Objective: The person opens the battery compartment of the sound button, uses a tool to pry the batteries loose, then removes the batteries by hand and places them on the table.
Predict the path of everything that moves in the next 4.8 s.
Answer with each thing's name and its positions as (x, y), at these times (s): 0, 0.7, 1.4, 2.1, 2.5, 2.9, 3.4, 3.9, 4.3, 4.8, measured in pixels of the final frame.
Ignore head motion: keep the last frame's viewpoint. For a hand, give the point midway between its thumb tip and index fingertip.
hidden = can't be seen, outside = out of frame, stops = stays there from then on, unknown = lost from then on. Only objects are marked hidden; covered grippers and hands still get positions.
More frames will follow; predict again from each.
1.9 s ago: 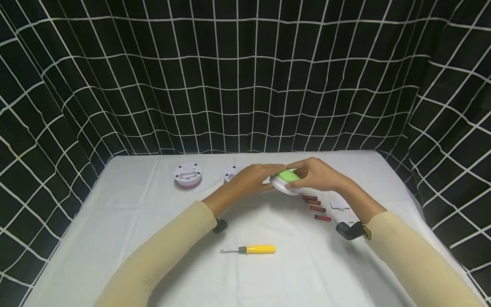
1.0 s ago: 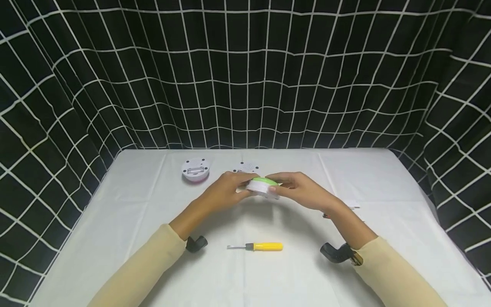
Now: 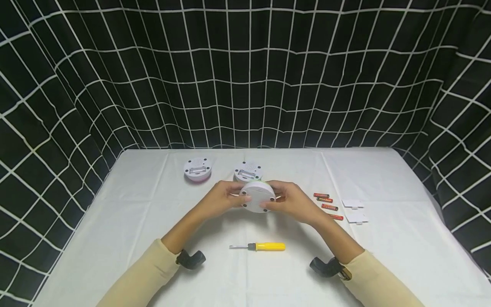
green and white sound button: (257, 196) (259, 195) (259, 208) (259, 207) (259, 209) (260, 210) (257, 215) stops
white battery cover: hidden (254, 190) (252, 206) (251, 207) (252, 212) (253, 212) (251, 218) stops
left hand: (262, 189) (263, 191) (263, 201) (262, 200) (263, 203) (264, 204) (265, 208) stops
right hand: (269, 192) (271, 185) (267, 197) (269, 198) (268, 203) (270, 203) (269, 205) (268, 200) (285, 191) (292, 225)

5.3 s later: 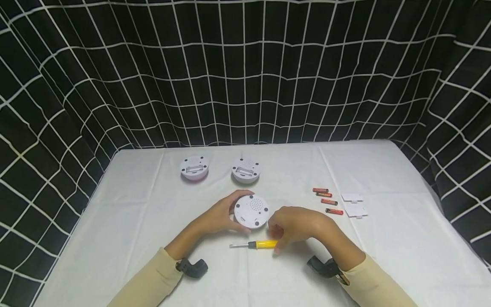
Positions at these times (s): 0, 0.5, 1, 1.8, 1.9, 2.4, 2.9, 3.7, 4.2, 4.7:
right hand: (285, 236) (277, 207) (274, 198) (268, 207) (269, 206) (270, 206) (285, 231) (270, 216) stops

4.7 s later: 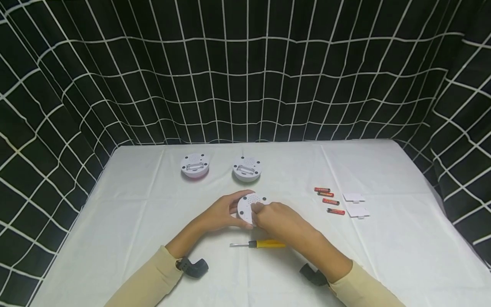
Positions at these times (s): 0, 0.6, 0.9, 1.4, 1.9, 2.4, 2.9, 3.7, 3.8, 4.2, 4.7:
white battery cover: (249, 215) (249, 215) (249, 214) (250, 212) (250, 212) (250, 211) (249, 210) (303, 185) (309, 183) (327, 178) (344, 177)
right hand: (270, 214) (269, 211) (270, 212) (267, 214) (267, 211) (269, 211) (269, 212) (311, 185) (318, 184) (333, 180) (347, 178)

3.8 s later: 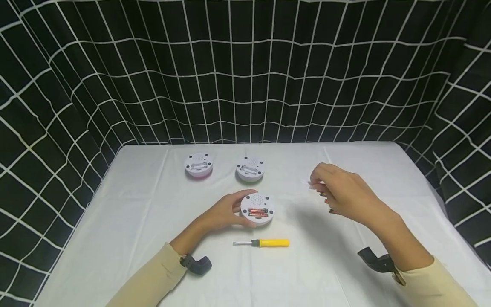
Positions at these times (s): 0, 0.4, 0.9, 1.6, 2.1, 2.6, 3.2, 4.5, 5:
white battery cover: (312, 183) (330, 179) (346, 178) (353, 184) (346, 186) (345, 187) (345, 188) hidden (348, 189)
right hand: (320, 184) (335, 180) (349, 179) (356, 182) (352, 184) (351, 186) (350, 185) (319, 192) (297, 215)

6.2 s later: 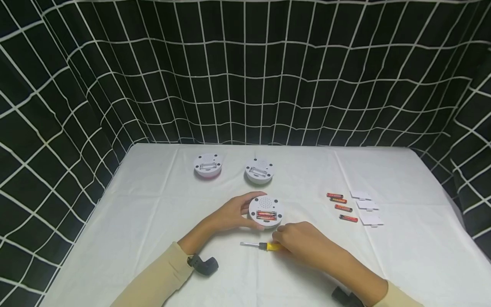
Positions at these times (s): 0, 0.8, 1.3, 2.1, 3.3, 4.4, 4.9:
yellow-handled screwdriver: (270, 246) (276, 246) (278, 240) (284, 226) (293, 215) (298, 209) (297, 212)
right hand: (287, 239) (293, 241) (288, 237) (290, 222) (298, 211) (304, 205) (302, 207)

